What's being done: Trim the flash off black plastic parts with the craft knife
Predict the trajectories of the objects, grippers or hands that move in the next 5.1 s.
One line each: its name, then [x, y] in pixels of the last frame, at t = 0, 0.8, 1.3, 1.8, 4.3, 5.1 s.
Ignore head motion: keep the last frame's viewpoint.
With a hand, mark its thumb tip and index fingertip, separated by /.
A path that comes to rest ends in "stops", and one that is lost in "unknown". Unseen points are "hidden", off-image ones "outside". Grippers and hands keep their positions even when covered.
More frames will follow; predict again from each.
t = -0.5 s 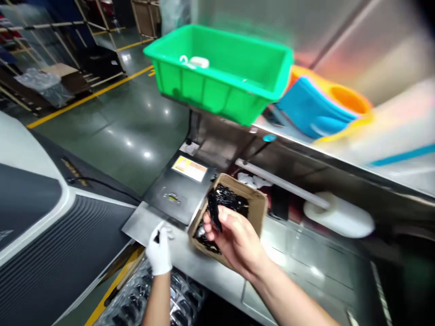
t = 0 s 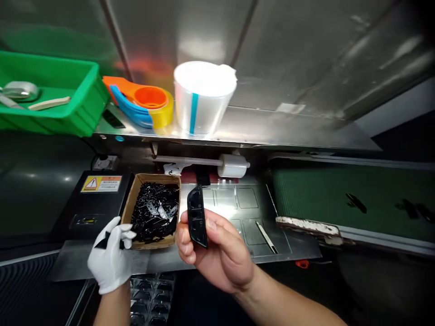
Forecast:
glossy black plastic part: [197, 216] [289, 226] [293, 228] [286, 225] hidden hidden
glossy black plastic part: [104, 242] [135, 224] [136, 223] [136, 223] hidden hidden
glossy black plastic part: hidden hidden hidden hidden [433, 239] [324, 258]
small black plastic sprue: hidden hidden hidden hidden outside [327, 249]
left hand: [122, 227]/[119, 219] [152, 216]/[146, 209] [154, 216]/[148, 208] [154, 215]/[148, 209] [351, 249]/[323, 230] [343, 264]/[329, 238]
right hand: [204, 220]/[183, 219] [296, 230]/[276, 222] [299, 234]/[283, 225] [291, 230]/[276, 221] outside/[423, 226] [333, 251]/[320, 244]

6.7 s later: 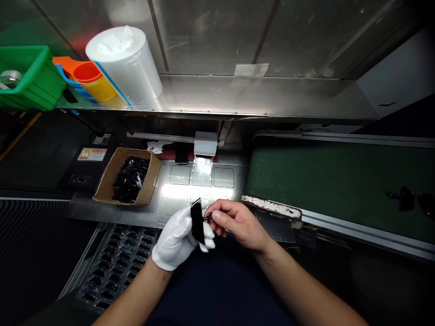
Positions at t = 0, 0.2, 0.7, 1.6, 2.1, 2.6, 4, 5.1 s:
glossy black plastic part: [197, 221] [196, 220] [193, 216] [184, 220] [95, 232] hidden [81, 177] [81, 177]
small black plastic sprue: [209, 217] [208, 217] [202, 213] [193, 212] [130, 189] hidden hidden hidden
left hand: [189, 216]/[208, 205] [188, 215]/[208, 205] [182, 212]/[202, 203] [186, 225]/[191, 212] [88, 232]/[103, 219] [67, 207]/[70, 201] [79, 175]/[79, 175] [77, 180]/[84, 174]
right hand: [210, 213]/[206, 219] [209, 213]/[205, 218] [209, 219]/[201, 212] [187, 219]/[192, 221] [130, 190]/[130, 189] [131, 189]/[130, 185] [133, 185]/[133, 185] [134, 185]/[133, 186]

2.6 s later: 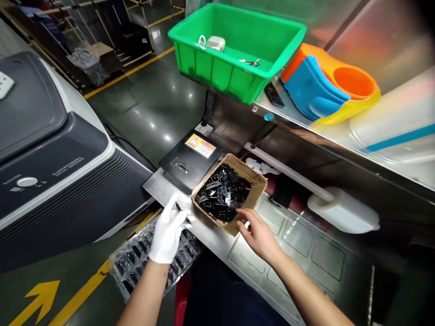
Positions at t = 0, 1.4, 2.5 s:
left hand: [186, 212]/[178, 195] [184, 164]/[180, 162] [180, 168]/[186, 164]

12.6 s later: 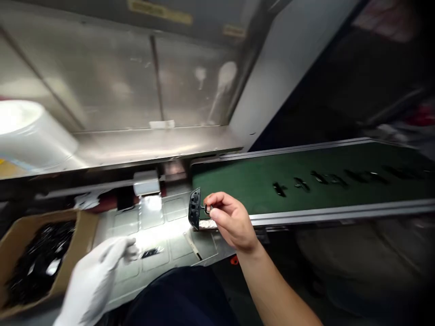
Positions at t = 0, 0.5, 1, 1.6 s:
glossy black plastic part: [195, 209] [132, 264] [114, 282] [118, 284]
right hand: [210, 206]/[205, 202] [150, 257]/[148, 248] [136, 270]/[131, 259] [125, 284]/[124, 280]

